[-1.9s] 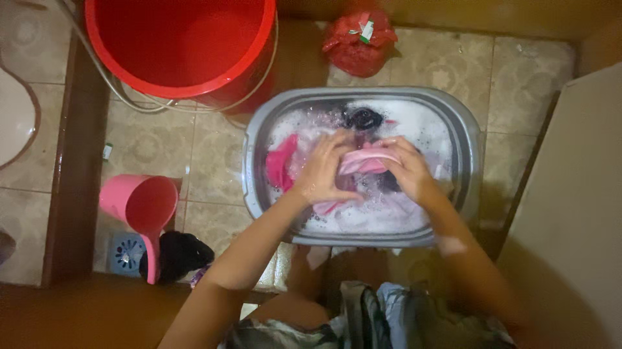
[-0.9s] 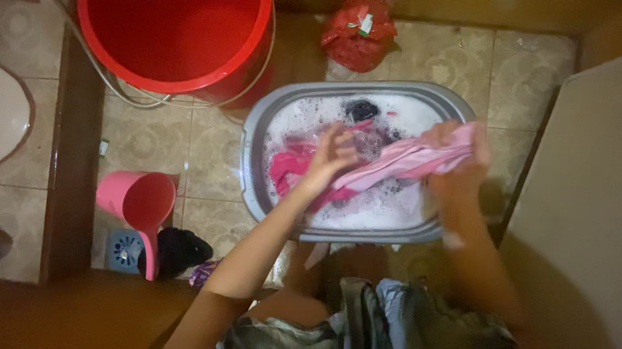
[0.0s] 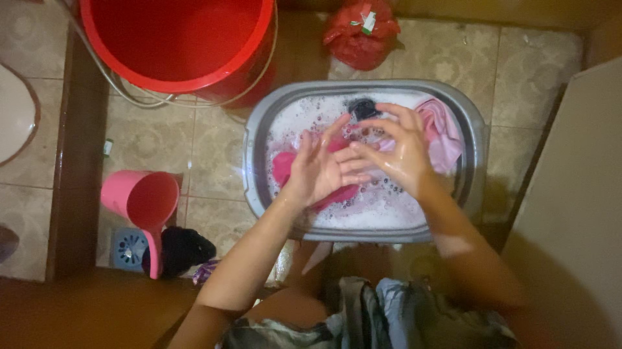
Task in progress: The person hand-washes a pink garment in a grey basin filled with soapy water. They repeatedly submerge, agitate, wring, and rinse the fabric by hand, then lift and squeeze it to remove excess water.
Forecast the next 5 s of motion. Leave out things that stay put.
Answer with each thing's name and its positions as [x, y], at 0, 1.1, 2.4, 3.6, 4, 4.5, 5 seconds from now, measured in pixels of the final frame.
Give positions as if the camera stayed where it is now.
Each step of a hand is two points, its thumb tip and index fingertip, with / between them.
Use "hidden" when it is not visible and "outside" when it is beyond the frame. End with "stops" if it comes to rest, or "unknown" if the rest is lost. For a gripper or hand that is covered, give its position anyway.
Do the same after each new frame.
left hand: [303, 129]/[346, 115] [307, 155]/[335, 142] [342, 182]/[353, 165] [353, 220]/[353, 212] [349, 219]/[350, 211] [362, 193]/[361, 167] [362, 182]/[359, 176]
right hand: [360, 150]/[367, 129] [381, 22]/[388, 10] [375, 175]/[387, 147] [391, 180]/[395, 171] [367, 193]/[372, 190] [379, 185]/[382, 179] [388, 177]/[391, 171]

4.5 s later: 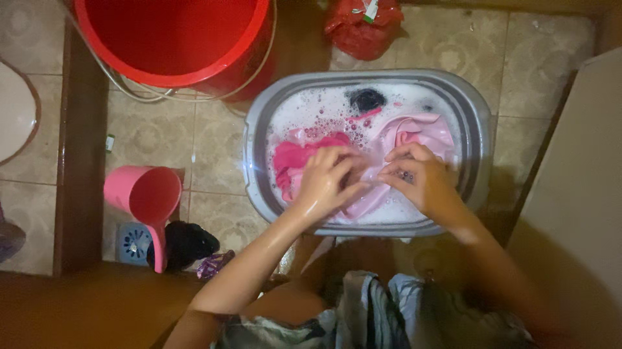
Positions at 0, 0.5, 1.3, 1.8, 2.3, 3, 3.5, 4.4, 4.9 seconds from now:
pink garment: [371, 165] [371, 165] [371, 165] [371, 165] [365, 170] [381, 167] [343, 153] [341, 155] [341, 165]
left hand: [365, 190]/[365, 164] [365, 179]/[363, 173] [206, 143]/[205, 136] [289, 162]/[272, 134] [356, 203]/[351, 162] [313, 182]/[315, 170] [329, 206]/[323, 145] [334, 154]/[338, 149] [323, 155]/[346, 148]
right hand: [383, 182]/[386, 175] [392, 174]/[395, 168] [391, 176]/[394, 170] [375, 196]/[376, 178] [370, 213]/[359, 191] [500, 150]/[495, 160] [338, 180]/[368, 118] [364, 144]/[365, 129] [374, 153]/[363, 144]

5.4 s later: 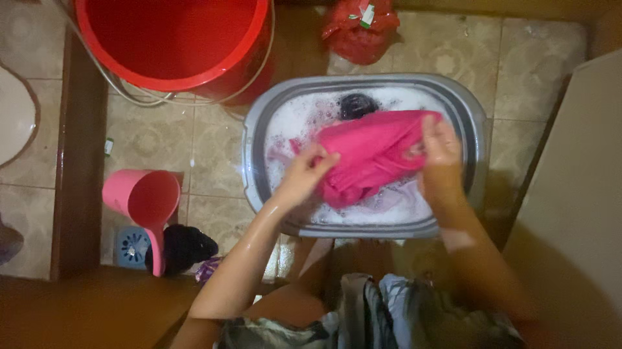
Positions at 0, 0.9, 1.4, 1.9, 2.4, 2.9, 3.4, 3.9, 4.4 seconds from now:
pink garment: [371, 155] [331, 157] [330, 155] [353, 170] [361, 145] [356, 170] [363, 176] [353, 186] [379, 164]
left hand: [335, 157]/[329, 167] [301, 158]/[322, 155] [293, 175]/[303, 165] [305, 170]/[286, 147] [352, 184]/[353, 152] [348, 172]/[349, 169] [329, 188]/[323, 157] [352, 161]/[353, 165] [367, 171]/[366, 177]
right hand: [426, 118]/[414, 127] [379, 174]/[369, 160] [386, 151]/[381, 138] [392, 171]/[416, 132] [358, 176]/[364, 131] [359, 178]/[361, 164] [397, 179]/[401, 163] [368, 196]/[364, 187] [386, 153]/[388, 144]

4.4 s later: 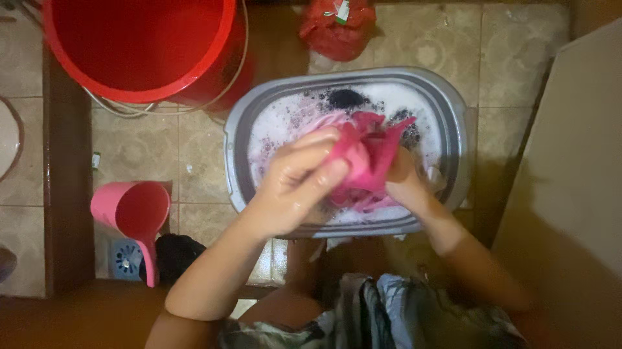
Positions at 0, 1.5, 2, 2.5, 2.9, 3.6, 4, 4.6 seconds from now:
pink garment: [362, 160] [336, 149] [341, 148] [352, 158] [355, 147] [306, 166] [261, 187] [267, 182]
left hand: [343, 168]/[345, 174] [320, 169]/[318, 146] [326, 173]/[313, 158] [301, 171]/[293, 161] [304, 172]/[315, 173] [290, 227]/[292, 164] [216, 260]/[214, 187] [231, 237]/[220, 186]
right hand: [371, 148]/[373, 139] [332, 172]/[326, 142] [341, 176]/[342, 166] [405, 119]/[384, 127] [374, 144]/[384, 133] [350, 183]/[342, 164] [336, 181]/[333, 162] [348, 221]/[349, 189]

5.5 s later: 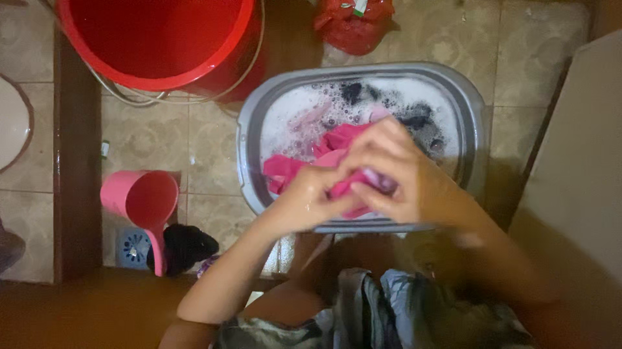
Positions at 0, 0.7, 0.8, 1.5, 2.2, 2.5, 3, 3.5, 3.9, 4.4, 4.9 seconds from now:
pink garment: [335, 167] [231, 125] [217, 124] [361, 152] [345, 132] [337, 159] [338, 151] [345, 158] [362, 159] [332, 174] [361, 156]
left hand: [354, 198]/[354, 175] [213, 209]/[218, 136] [213, 200]/[203, 129] [305, 166]/[286, 122] [330, 162]/[340, 140] [327, 171]/[332, 148] [313, 151]/[301, 129] [336, 157]/[338, 151] [338, 179]/[339, 156] [292, 185]/[265, 174] [318, 191]/[311, 168]
right hand: [364, 187]/[356, 170] [359, 199]/[353, 170] [369, 186]/[362, 158] [421, 128]/[442, 102] [347, 157]/[346, 128] [352, 161]/[350, 140] [367, 158]/[363, 153] [352, 167]/[356, 130] [387, 168]/[399, 155] [373, 209]/[379, 189] [414, 180]/[414, 124]

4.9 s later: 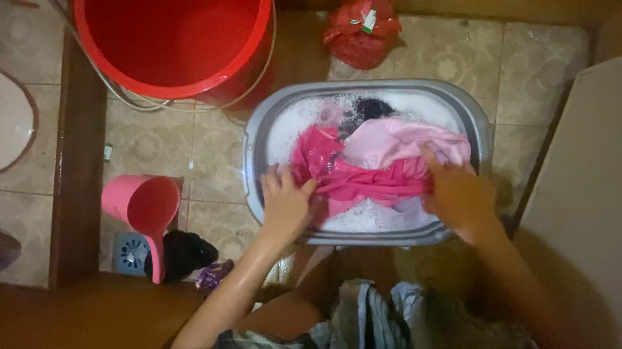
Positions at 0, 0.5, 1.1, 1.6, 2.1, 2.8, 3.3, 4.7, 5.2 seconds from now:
pink garment: [369, 170] [369, 150] [348, 173] [348, 182] [350, 185] [472, 163] [363, 162] [368, 166] [369, 175]
left hand: [325, 203]/[319, 179] [350, 182]/[353, 160] [322, 189]/[329, 173] [289, 182]/[290, 180] [284, 197]/[290, 185] [370, 188]/[368, 145] [339, 171]/[318, 135] [313, 161]/[299, 147] [335, 177]/[330, 163]
right hand: [422, 196]/[424, 141] [346, 187]/[357, 165] [368, 181]/[356, 159] [411, 205]/[406, 189] [407, 193]/[405, 172] [454, 160]/[447, 146] [388, 171]/[398, 141] [432, 157]/[421, 160] [406, 177]/[405, 170]

